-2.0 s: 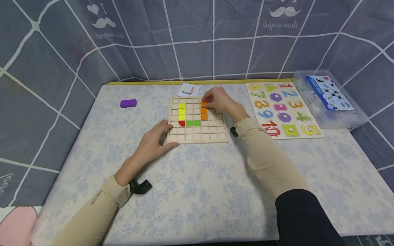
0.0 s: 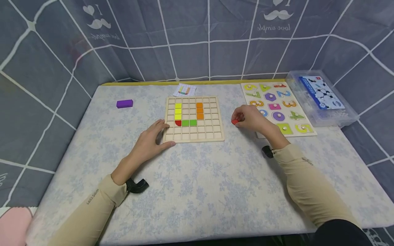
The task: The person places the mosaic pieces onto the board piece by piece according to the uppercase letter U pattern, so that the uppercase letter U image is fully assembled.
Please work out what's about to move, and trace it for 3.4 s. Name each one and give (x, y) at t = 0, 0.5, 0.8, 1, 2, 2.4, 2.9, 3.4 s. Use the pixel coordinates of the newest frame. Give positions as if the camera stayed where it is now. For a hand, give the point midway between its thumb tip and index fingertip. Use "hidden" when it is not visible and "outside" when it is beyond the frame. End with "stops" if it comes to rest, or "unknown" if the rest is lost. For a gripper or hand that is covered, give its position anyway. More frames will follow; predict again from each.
red quarter-circle mosaic piece: (235, 122) (226, 118) (210, 121) (203, 122) stops
right hand: (233, 124) (224, 118) (208, 117) (200, 118) (197, 122) (197, 123) (196, 114) (197, 119)

